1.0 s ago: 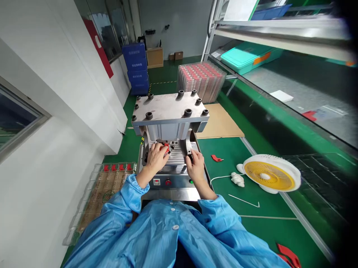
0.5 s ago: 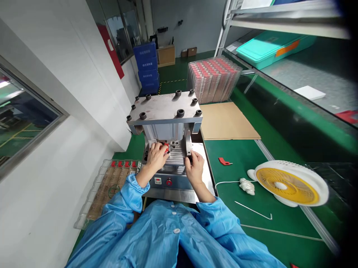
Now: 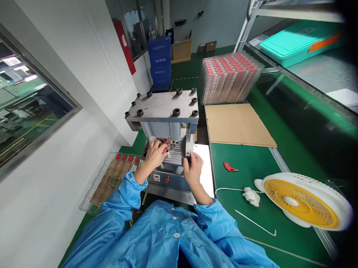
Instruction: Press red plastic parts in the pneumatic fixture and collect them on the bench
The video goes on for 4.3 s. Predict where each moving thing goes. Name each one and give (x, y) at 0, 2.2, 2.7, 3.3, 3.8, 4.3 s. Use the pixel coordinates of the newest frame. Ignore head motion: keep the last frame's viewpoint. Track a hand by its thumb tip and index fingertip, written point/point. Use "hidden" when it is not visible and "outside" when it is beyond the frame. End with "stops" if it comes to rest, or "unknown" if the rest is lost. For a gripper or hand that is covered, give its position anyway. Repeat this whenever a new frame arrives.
red plastic part with metal pin: (166, 147) (113, 156) (116, 154) stops
left hand: (166, 153)/(166, 147) (116, 159)/(119, 159) (116, 162)/(118, 160) (145, 190)/(148, 189) (170, 203)/(170, 202) (172, 220)/(169, 214)

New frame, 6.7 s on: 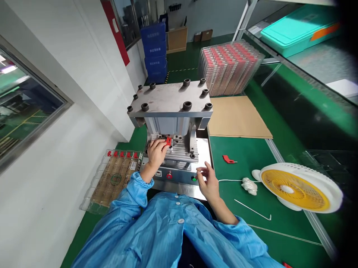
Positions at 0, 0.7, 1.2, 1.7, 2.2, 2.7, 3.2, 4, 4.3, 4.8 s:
red plastic part with metal pin: (168, 141) (170, 142) (170, 142) (170, 142) (170, 141) (169, 142) (167, 143) (152, 165) (146, 174) (127, 170)
left hand: (168, 145)/(167, 144) (148, 172)/(144, 163) (149, 171)/(145, 161) (133, 152)/(130, 148) (171, 149)/(171, 144) (170, 149)/(168, 142) (169, 150)/(168, 143) (170, 153)/(170, 150) (145, 177)/(146, 167) (130, 173)/(130, 167)
right hand: (198, 172)/(203, 162) (195, 177)/(201, 167) (197, 179)/(202, 167) (203, 159)/(209, 152) (186, 152)/(186, 143) (185, 153)/(184, 145) (185, 154)/(183, 147) (188, 155)/(186, 148) (191, 157)/(189, 147) (197, 157)/(203, 147)

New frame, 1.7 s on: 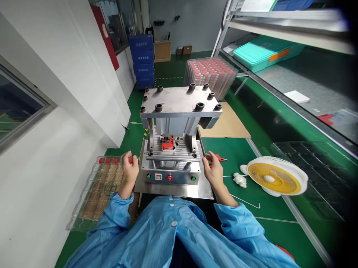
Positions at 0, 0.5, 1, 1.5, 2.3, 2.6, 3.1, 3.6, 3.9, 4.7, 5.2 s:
red plastic part with metal pin: (168, 144) (169, 144) (168, 145) (166, 146) (155, 168) (149, 179) (126, 177) (132, 170) stops
left hand: (134, 157)/(131, 153) (173, 151)/(172, 146) (172, 151)/(170, 144) (171, 152)/(169, 145) (173, 155)/(172, 152) (149, 182)/(149, 171) (128, 180)/(128, 174) (131, 171)/(134, 171) (132, 172)/(135, 173) (147, 195)/(148, 196) (191, 207)/(189, 206)
right hand: (203, 158)/(207, 151) (188, 153)/(187, 144) (187, 154)/(185, 147) (188, 154)/(185, 148) (189, 156)/(187, 149) (192, 157)/(189, 148) (197, 157)/(201, 147) (200, 159)/(202, 149) (199, 159)/(200, 149) (200, 189)/(206, 180) outside

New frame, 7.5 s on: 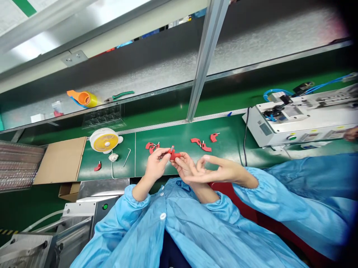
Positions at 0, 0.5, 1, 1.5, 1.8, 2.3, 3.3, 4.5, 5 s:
red plastic part with metal pin: (173, 156) (161, 159) (110, 204) outside outside outside outside outside outside
left hand: (171, 154)/(171, 150) (161, 165)/(160, 155) (105, 216)/(99, 210) outside outside outside outside outside outside

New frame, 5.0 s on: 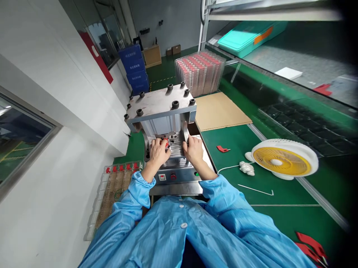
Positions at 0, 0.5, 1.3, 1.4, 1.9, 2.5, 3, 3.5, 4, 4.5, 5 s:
red plastic part with metal pin: (167, 144) (166, 145) (164, 146) (164, 145) (165, 146) (173, 162) (228, 193) outside hidden hidden hidden
left hand: (167, 149)/(167, 144) (167, 149)/(166, 143) (166, 149)/(165, 144) (167, 149)/(164, 144) (167, 148)/(165, 144) (174, 167)/(174, 167) (230, 202)/(236, 205) outside unknown
right hand: (185, 142)/(187, 135) (184, 142)/(186, 135) (183, 142)/(185, 136) (183, 142)/(185, 136) (183, 143)/(185, 136) (185, 147)/(187, 139) (247, 201)/(239, 193) unknown

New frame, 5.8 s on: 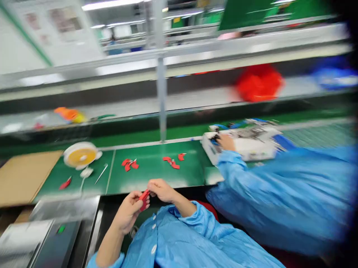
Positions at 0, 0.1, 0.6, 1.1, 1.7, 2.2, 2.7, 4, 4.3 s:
red plastic part with metal pin: (144, 197) (133, 206) outside outside hidden hidden outside stops
red plastic part with metal pin: (135, 165) (135, 165) (135, 165) (135, 165) (135, 165) (135, 165) (135, 165) (32, 259) outside
left hand: (143, 201)/(143, 199) (132, 211)/(133, 207) outside outside outside unknown
right hand: (146, 185)/(151, 193) (133, 193)/(140, 201) (86, 245)/(100, 238) outside outside outside (124, 183)/(127, 185) outside outside

